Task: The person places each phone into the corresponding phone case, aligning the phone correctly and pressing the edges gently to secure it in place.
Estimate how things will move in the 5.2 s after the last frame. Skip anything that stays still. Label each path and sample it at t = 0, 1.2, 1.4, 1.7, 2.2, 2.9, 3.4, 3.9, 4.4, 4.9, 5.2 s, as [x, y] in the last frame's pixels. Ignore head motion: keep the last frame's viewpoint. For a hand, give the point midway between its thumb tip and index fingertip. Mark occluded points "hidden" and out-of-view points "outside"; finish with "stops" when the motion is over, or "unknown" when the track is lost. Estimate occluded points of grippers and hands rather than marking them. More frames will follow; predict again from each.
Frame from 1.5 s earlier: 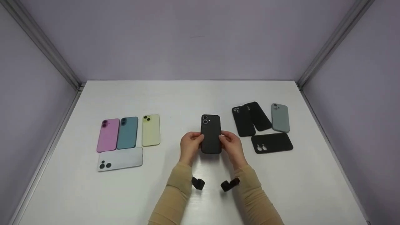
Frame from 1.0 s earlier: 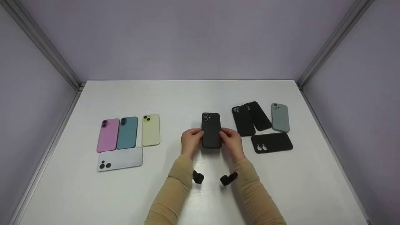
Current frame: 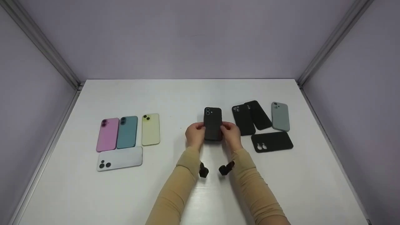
left hand: [205, 124] [207, 127] [204, 127] [202, 127] [203, 127] [203, 126] [204, 126] [203, 126] [195, 124] [176, 121] [165, 121]

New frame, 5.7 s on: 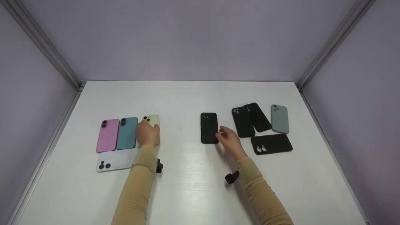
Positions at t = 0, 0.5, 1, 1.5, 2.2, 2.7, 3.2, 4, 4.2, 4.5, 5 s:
pale yellow phone: [151, 130] [151, 130] [151, 130] [151, 130] [151, 130] [151, 130] [152, 130] [154, 129] [155, 128] [156, 130] [163, 125]
left hand: [154, 123] [151, 126] [151, 128] [151, 129] [152, 129] [152, 128] [154, 129] [156, 127] [155, 126] [154, 127] [162, 124]
right hand: [219, 129] [223, 126] [229, 126] [229, 127] [233, 126] [235, 125] [234, 126] [245, 121] [248, 119] [251, 118] [253, 117]

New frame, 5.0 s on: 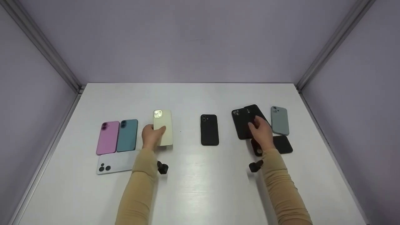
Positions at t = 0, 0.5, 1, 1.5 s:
pale yellow phone: [163, 128] [175, 131] [184, 136] [191, 140]
left hand: [162, 126] [176, 129] [185, 134] [192, 138]

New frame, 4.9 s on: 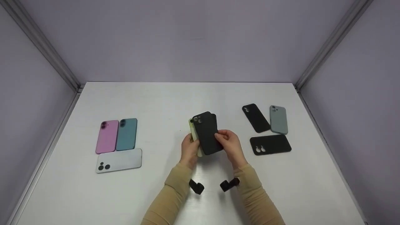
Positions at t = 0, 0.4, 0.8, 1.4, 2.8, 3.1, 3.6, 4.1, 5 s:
pale yellow phone: [196, 137] [195, 137] [196, 137] [198, 137] [210, 138] [211, 137] [214, 134] stops
left hand: [200, 135] [201, 135] [203, 134] [204, 136] [203, 132] [201, 129] [200, 130] [211, 140] [208, 143]

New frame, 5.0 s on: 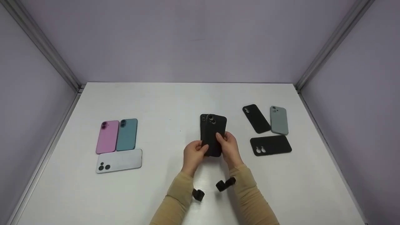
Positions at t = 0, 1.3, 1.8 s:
right hand: [218, 132] [225, 120] [225, 121]

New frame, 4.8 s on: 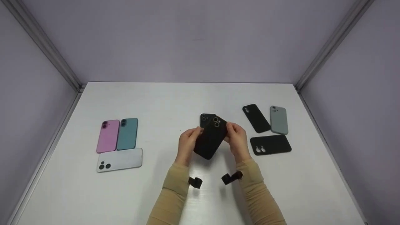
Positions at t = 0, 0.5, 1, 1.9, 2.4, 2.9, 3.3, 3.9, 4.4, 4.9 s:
pale yellow phone: [211, 137] [216, 127] [215, 128] [215, 139] [216, 139] [212, 131] [212, 131] [216, 132] [223, 128] [228, 126]
black case with diagonal lens holes: [211, 137] [216, 127] [215, 128] [215, 139] [216, 139] [212, 131] [212, 131] [216, 132] [223, 128] [228, 126]
left hand: [202, 127] [206, 139] [205, 141] [204, 141] [205, 143] [203, 137] [203, 138] [209, 140] [215, 136] [221, 132]
right hand: [225, 123] [235, 120] [234, 121] [230, 125] [229, 124] [220, 129] [218, 137] [225, 137] [231, 134] [236, 130]

